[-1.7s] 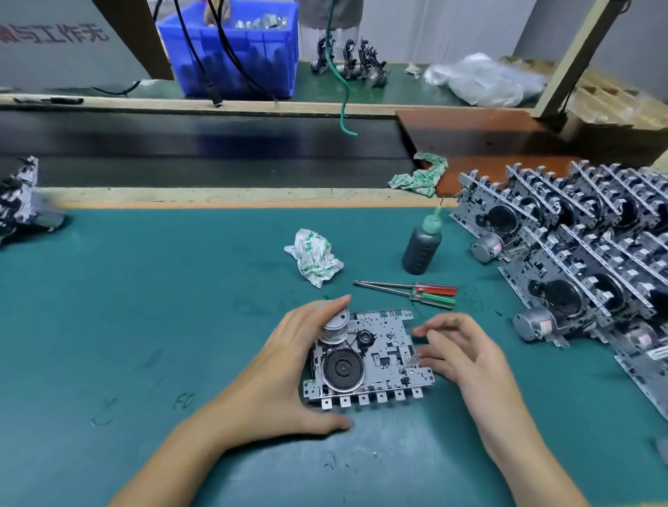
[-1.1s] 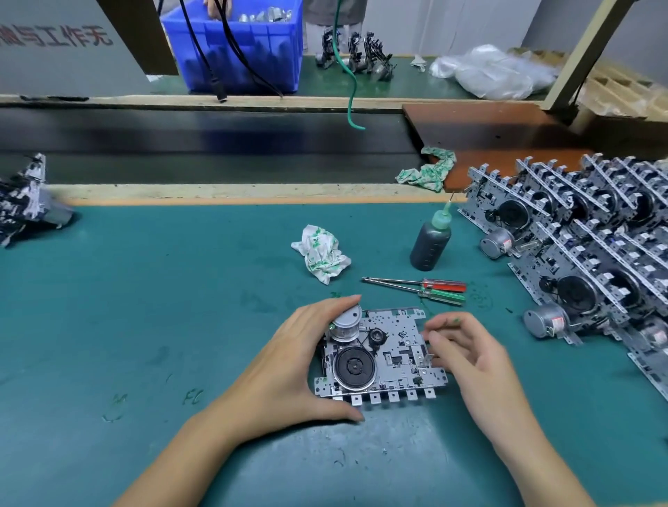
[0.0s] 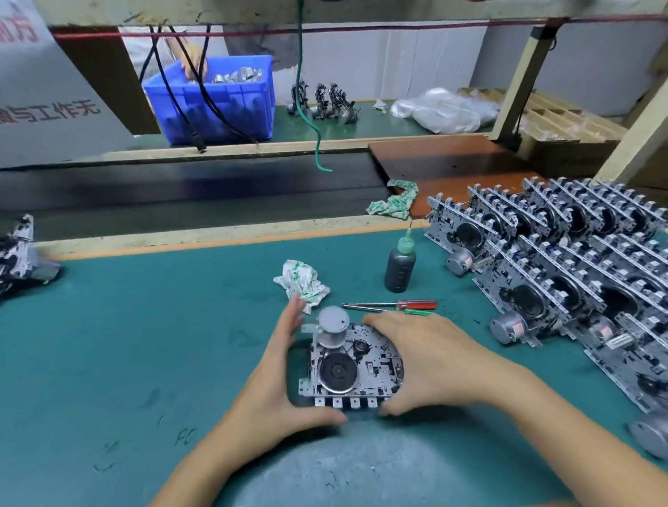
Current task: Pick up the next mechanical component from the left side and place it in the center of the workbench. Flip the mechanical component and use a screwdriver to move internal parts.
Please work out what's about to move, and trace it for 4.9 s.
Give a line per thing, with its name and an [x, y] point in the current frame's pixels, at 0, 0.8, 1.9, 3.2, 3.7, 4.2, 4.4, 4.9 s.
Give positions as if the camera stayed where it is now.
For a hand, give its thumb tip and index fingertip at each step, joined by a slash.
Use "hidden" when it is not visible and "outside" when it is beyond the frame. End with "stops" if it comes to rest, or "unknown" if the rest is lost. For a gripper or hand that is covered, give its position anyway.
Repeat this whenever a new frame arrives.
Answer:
metal cassette mechanism: [353, 362] [303, 334] [315, 338] [322, 340] [323, 335] [321, 376] [331, 379] [330, 375]
green-handled screwdriver: [401, 310] [363, 309] [397, 371] [410, 374] [418, 345] [428, 346] stops
left hand: [347, 425]/[305, 294] [257, 284]/[330, 296] [286, 293]/[344, 309] [294, 292]/[346, 310] [272, 283]/[350, 310] [305, 301]/[344, 338] [289, 294]/[324, 375] [331, 433]/[272, 428]
right hand: [370, 405]/[355, 318] [362, 308]/[364, 299] [340, 335]/[364, 370] [342, 336]/[392, 368] [379, 288]/[384, 322] [366, 384]/[365, 347] [373, 409]/[403, 382] [359, 405]/[397, 389]

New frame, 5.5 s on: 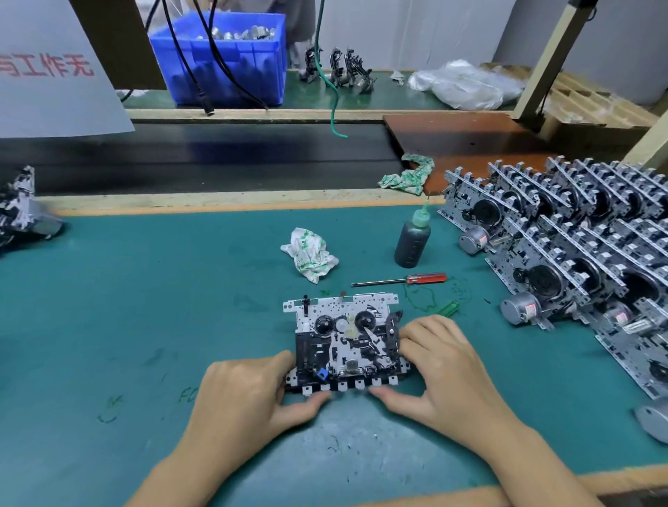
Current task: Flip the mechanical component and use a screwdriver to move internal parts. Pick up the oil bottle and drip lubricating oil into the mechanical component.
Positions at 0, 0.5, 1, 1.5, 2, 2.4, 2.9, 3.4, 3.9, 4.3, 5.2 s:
metal cassette mechanism: [345, 343] [344, 348] [344, 347] [350, 352] [345, 349] [353, 355] [335, 294] [346, 278] stops
dark oil bottle with green nozzle: [412, 239] [412, 239] [412, 239] [412, 239] [412, 239] [412, 239] [412, 239] [441, 215] [433, 247] [422, 249] [441, 236]
left hand: [326, 394]/[272, 398] [342, 396]/[277, 404] [339, 389]/[273, 396] [349, 430]/[280, 410] [338, 392]/[276, 402] [352, 417]/[283, 408] [345, 335]/[297, 322] [352, 322]/[315, 304] [355, 318]/[310, 313] [359, 320]/[300, 323] [349, 309]/[310, 312]
right hand: [371, 379]/[407, 366] [366, 388]/[409, 372] [364, 393]/[408, 378] [363, 384]/[412, 370] [365, 395]/[408, 378] [365, 386]/[415, 375] [398, 282]/[420, 254] [436, 214]/[431, 208] [437, 217]/[425, 238] [414, 220]/[414, 245] [441, 213]/[436, 228]

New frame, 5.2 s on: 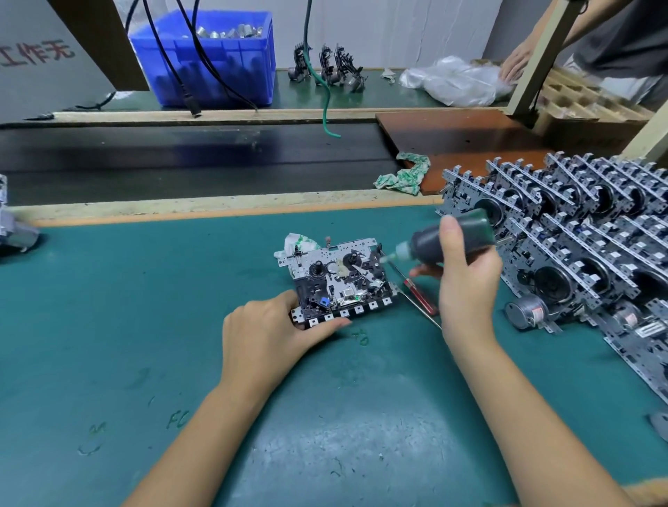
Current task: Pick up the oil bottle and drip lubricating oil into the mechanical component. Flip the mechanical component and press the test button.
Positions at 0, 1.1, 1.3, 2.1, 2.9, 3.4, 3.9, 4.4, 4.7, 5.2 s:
metal cassette mechanism: [339, 283] [354, 303] [375, 309] [351, 317] [349, 318] [350, 316] [352, 318] [353, 318] [351, 317] [349, 333]
dark oil bottle with green nozzle: [444, 239] [424, 250] stops
left hand: [348, 320]/[306, 323] [382, 339]/[368, 289] [368, 388]/[363, 266] [341, 375]/[333, 262] [340, 385]/[330, 266] [341, 380]/[329, 263] [349, 389]/[329, 255] [354, 383]/[325, 253] [352, 367]/[326, 257] [342, 353]/[321, 330]
right hand: [442, 216]/[438, 231] [398, 239]/[362, 267] [390, 242]/[408, 290] [382, 257]/[387, 293] [378, 262]/[382, 288] [376, 264]/[383, 290] [375, 263]/[384, 290] [397, 256]/[399, 284] [407, 328]/[413, 355] [388, 341]/[387, 369]

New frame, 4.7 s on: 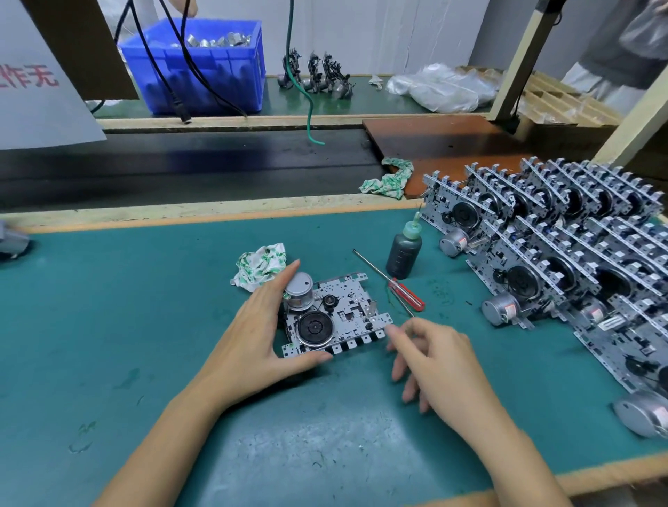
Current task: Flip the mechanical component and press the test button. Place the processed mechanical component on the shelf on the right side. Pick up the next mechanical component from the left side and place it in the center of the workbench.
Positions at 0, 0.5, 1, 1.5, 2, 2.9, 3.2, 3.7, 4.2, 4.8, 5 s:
metal cassette mechanism: [332, 316] [330, 331] [344, 314] [400, 80] [415, 207] [426, 217] stops
metal cassette mechanism: hidden hidden hidden hidden hidden hidden hidden outside outside [317, 321] [327, 341]
left hand: [333, 363]/[307, 259] [323, 351]/[304, 329] [347, 374]/[321, 337] [401, 130]/[382, 116] [393, 236]/[395, 237] [388, 191]/[395, 202] [227, 295]/[239, 298] outside outside [304, 350]/[318, 326] [323, 407]/[307, 303]
right hand: [387, 326]/[392, 352] [368, 338]/[368, 365] [373, 278]/[393, 317] [422, 40]/[435, 70] [412, 178]/[433, 191] [389, 154]/[417, 160] [206, 282]/[233, 280] outside outside [342, 345]/[347, 336] [349, 379]/[355, 358]

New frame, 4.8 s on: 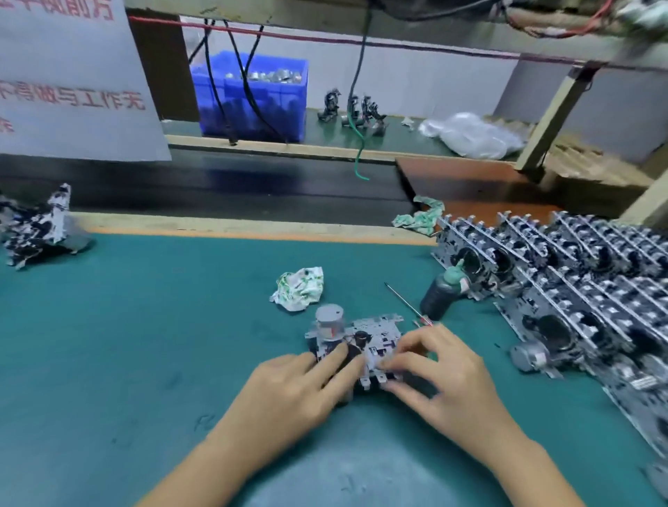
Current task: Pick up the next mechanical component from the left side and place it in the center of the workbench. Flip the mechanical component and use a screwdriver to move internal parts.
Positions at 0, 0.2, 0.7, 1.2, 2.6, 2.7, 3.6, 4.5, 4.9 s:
metal cassette mechanism: [357, 347] [364, 368] [370, 371] [375, 369] [357, 359] [345, 356] stops
green-handled screwdriver: [444, 354] [444, 354] [444, 354] [444, 354] [444, 354] [444, 354] [439, 397] [437, 412] [448, 416]
left hand: [342, 374]/[359, 351] [359, 432]/[350, 328] [346, 419]/[337, 309] [366, 438]/[338, 309] [325, 296]/[391, 323] [316, 285]/[393, 316] [323, 300]/[376, 329] stops
right hand: [379, 373]/[383, 364] [383, 408]/[388, 388] [420, 366]/[413, 353] [424, 355]/[414, 353] [402, 387]/[334, 366] [360, 413]/[344, 384] [382, 339]/[391, 379] [372, 360]/[407, 414] [371, 355]/[424, 410]

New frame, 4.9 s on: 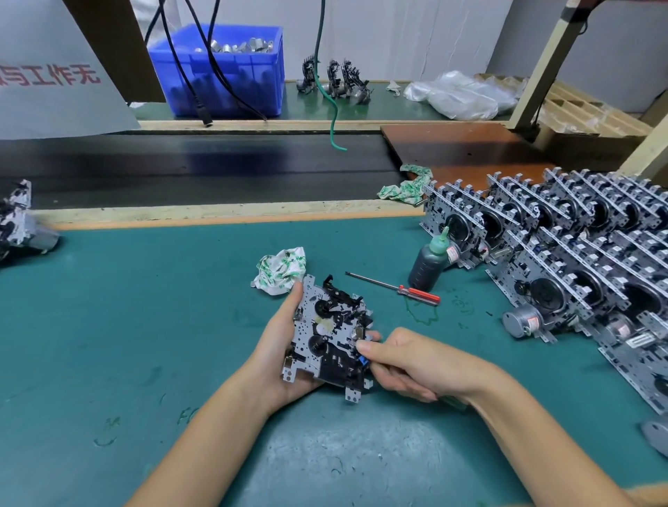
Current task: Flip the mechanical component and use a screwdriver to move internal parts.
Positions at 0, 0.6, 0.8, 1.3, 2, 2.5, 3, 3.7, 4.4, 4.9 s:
metal cassette mechanism: [329, 337] [329, 326] [327, 323] [322, 368] [348, 350] [350, 352] [349, 354] [357, 355] stops
green-handled screwdriver: [433, 392] [439, 359] [440, 359] [417, 326] stops
left hand: [306, 281]/[357, 311] [278, 273]/[355, 309] [269, 270]/[355, 307] [316, 288]/[359, 337] [349, 404]/[284, 408] [353, 405]/[292, 396] [353, 395]/[289, 408] [339, 396]/[284, 407] [365, 418]/[292, 407] [363, 408]/[294, 408]
right hand: [356, 335]/[409, 387] [398, 295]/[399, 327] [401, 298]/[395, 323] [365, 394]/[377, 347] [377, 373]/[414, 368] [377, 380]/[415, 375] [374, 384]/[417, 375] [379, 401]/[423, 382] [381, 388]/[423, 383] [380, 393]/[424, 380]

